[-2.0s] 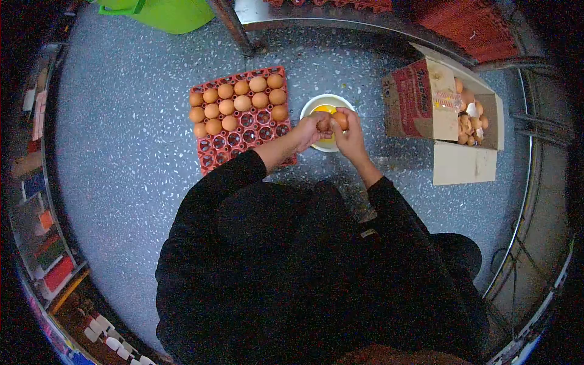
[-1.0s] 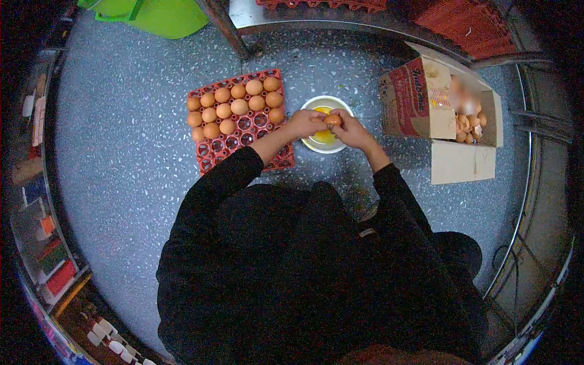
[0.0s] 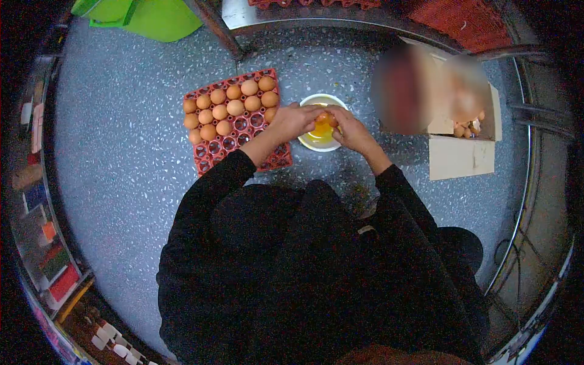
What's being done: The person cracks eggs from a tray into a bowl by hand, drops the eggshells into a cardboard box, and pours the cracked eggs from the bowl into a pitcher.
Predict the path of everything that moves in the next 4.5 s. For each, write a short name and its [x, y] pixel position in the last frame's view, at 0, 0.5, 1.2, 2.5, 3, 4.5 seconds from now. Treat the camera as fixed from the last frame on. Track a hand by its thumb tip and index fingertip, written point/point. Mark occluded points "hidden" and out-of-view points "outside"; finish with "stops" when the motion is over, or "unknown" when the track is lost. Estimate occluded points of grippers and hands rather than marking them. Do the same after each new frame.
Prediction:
brown egg: [327, 119] [344, 103] hidden hidden hidden hidden
dark brown egg: hidden [319, 104] [333, 112] [331, 110] [328, 116] hidden
brown egg: [271, 114] [271, 114] [271, 114] [305, 115] [313, 117] [319, 117]
left hand: [313, 124]/[322, 112] [329, 113]/[332, 98] [335, 97]/[339, 102] [305, 109]/[311, 106] [312, 110]/[322, 109] [325, 125]/[322, 112]
right hand: [337, 132]/[328, 109] [343, 116]/[343, 93] [447, 77]/[441, 69] [326, 114]/[334, 96] [326, 122]/[334, 104] [327, 123]/[328, 115]

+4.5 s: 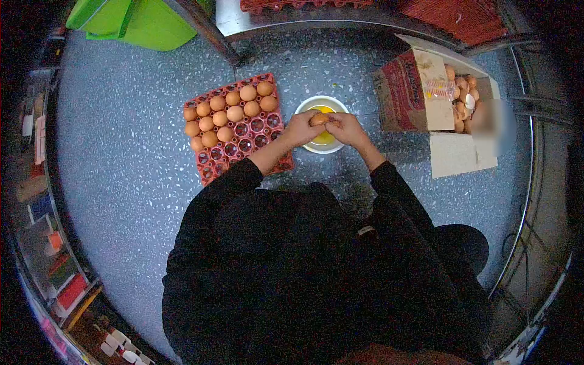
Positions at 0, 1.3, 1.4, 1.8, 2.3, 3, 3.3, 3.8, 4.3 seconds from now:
dark brown egg: hidden hidden hidden hidden [335, 52] [349, 103] [352, 117] [347, 126] hidden
brown egg: [318, 120] [426, 77] [471, 84] hidden hidden hidden hidden hidden hidden
brown egg: [224, 134] hidden hidden hidden hidden [224, 136] [250, 126] [334, 132] [328, 125]
left hand: [325, 127]/[321, 114] [406, 88]/[421, 61] [461, 99]/[466, 74] [429, 99]/[429, 84] [233, 133]/[222, 130] [233, 135]/[217, 132] [251, 123]/[236, 118] [327, 123]/[333, 116] [324, 121]/[330, 116]
right hand: [327, 125]/[327, 116] [428, 87]/[423, 77] [470, 89]/[467, 84] [500, 91]/[499, 86] [311, 50]/[310, 43] [325, 85]/[322, 82] [343, 122]/[341, 112] [347, 127]/[349, 112] [340, 118]/[339, 114]

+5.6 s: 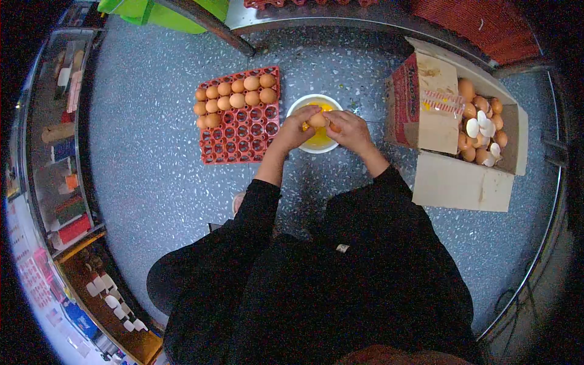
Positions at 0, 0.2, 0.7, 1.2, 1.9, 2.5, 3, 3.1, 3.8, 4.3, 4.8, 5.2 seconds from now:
dark brown egg: [335, 127] [339, 124] [348, 116] [464, 157] [497, 163] [376, 127] [341, 119] [332, 119] [326, 125] [328, 125] [323, 122] [322, 123]
brown egg: [318, 120] [319, 118] [321, 111] [474, 132] hidden hidden hidden hidden hidden hidden hidden hidden
brown egg: [214, 120] [214, 120] [214, 120] [214, 120] [214, 120] [214, 118] [258, 107] [289, 115] [313, 124] [308, 125] stops
left hand: [312, 129]/[318, 109] [311, 129]/[320, 110] [319, 125]/[321, 99] [472, 141]/[477, 124] [382, 62]/[370, 41] [221, 119]/[201, 118] [258, 111]/[252, 100] [284, 117]/[286, 106] [306, 118]/[314, 113] [310, 127]/[310, 116] [317, 128]/[315, 120] [318, 131]/[313, 121]
right hand: [329, 129]/[326, 116] [329, 128]/[327, 116] [332, 113]/[333, 100] [484, 150]/[480, 141] [514, 159]/[503, 148] [380, 110]/[371, 103] [335, 120]/[337, 109] [326, 122]/[328, 108] [325, 125]/[323, 113] [329, 115]/[323, 112] [322, 127]/[320, 121] [323, 129]/[321, 115]

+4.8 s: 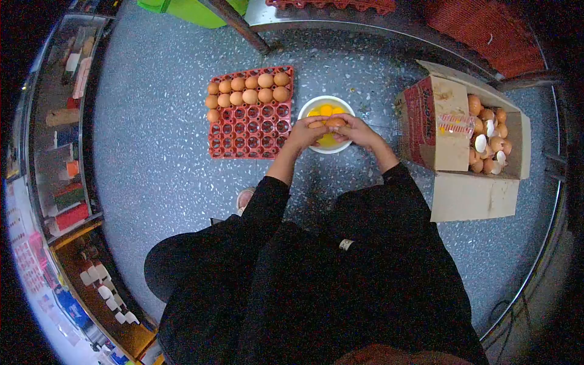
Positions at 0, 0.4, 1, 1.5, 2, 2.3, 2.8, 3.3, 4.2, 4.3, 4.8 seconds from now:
dark brown egg: [335, 123] [334, 124] [331, 121] [331, 121] [328, 118] [327, 120] [328, 120] [326, 116] [323, 107] [324, 107] [331, 115]
brown egg: [317, 125] [318, 126] hidden hidden hidden hidden hidden hidden [301, 112] [301, 111] [307, 113]
left hand: [329, 129]/[327, 120] [330, 131]/[324, 122] [331, 130]/[324, 122] [331, 130]/[326, 119] [323, 125]/[321, 113] [324, 128]/[319, 116] [326, 126]/[319, 124] [323, 125]/[317, 113] [312, 112]/[319, 97] [312, 111]/[318, 97] [322, 120]/[318, 110]
right hand: [334, 127]/[332, 122] [335, 130]/[333, 116] [333, 128]/[330, 114] [335, 131]/[332, 111] [343, 127]/[329, 108] [331, 128]/[328, 110] [332, 122]/[329, 112] [336, 120]/[330, 107] [349, 118]/[334, 101] [351, 118]/[335, 101] [343, 115]/[337, 103]

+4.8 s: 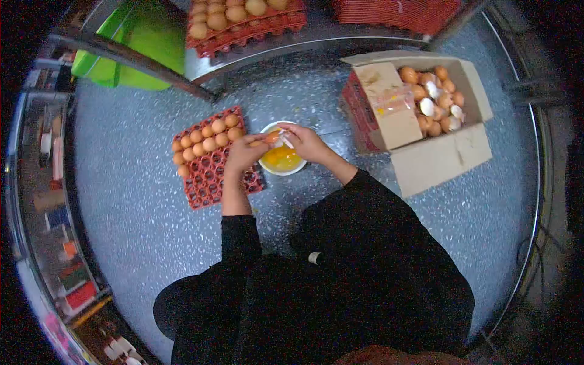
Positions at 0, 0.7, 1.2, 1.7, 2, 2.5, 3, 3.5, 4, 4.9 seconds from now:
brown egg: [256, 143] [355, 119] [313, 126] [282, 136] [295, 129] [305, 123] [302, 129] [285, 139] [289, 137] [295, 142]
brown egg: [183, 171] [183, 171] [183, 171] [183, 171] [181, 171] [178, 172] [257, 146] [277, 146] stops
left hand: [270, 145]/[266, 138] [369, 90]/[367, 106] [293, 108]/[313, 110] [246, 122]/[257, 128] [190, 164]/[175, 168] [181, 166]/[175, 170] [255, 142]/[255, 141] [266, 139]/[277, 134] [271, 140]/[279, 136] [283, 151]/[278, 142]
right hand: [288, 134]/[280, 125] [466, 88]/[458, 84] [425, 75]/[434, 62] [280, 128]/[275, 126] [297, 121]/[292, 118] [308, 116]/[302, 112] [302, 124]/[300, 117] [287, 147]/[284, 129] [287, 139]/[285, 128] [286, 150]/[287, 140]

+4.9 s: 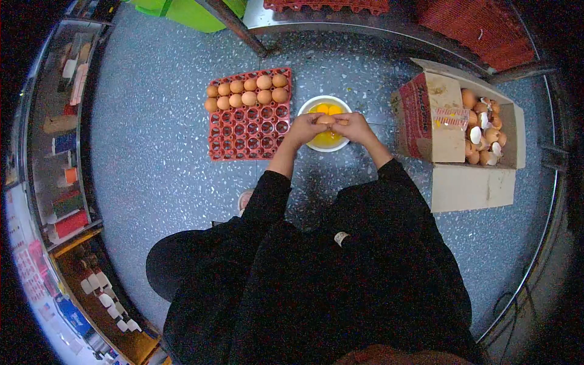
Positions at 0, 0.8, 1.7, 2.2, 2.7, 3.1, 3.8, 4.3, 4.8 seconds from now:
brown egg: [342, 122] hidden [434, 122] [445, 131] [453, 140] [368, 114] [334, 121] [340, 118] [330, 119]
brown egg: [326, 120] [326, 118] [429, 105] hidden hidden hidden hidden hidden hidden
brown egg: [279, 95] [279, 95] [279, 95] [279, 95] [279, 94] [295, 96] [324, 128] [321, 125] hidden
left hand: [328, 127]/[324, 117] [323, 127]/[331, 108] [405, 109]/[418, 86] [470, 134]/[472, 109] [283, 93]/[274, 87] [295, 95]/[287, 85] [321, 114]/[331, 112] [330, 126]/[325, 116] [329, 125]/[326, 123]
right hand: [332, 127]/[334, 118] [339, 126]/[336, 112] [421, 114]/[426, 101] [486, 159]/[489, 156] [452, 119]/[449, 109] [361, 117]/[362, 104] [330, 127]/[333, 110] [345, 107]/[338, 107] [330, 123]/[328, 111]

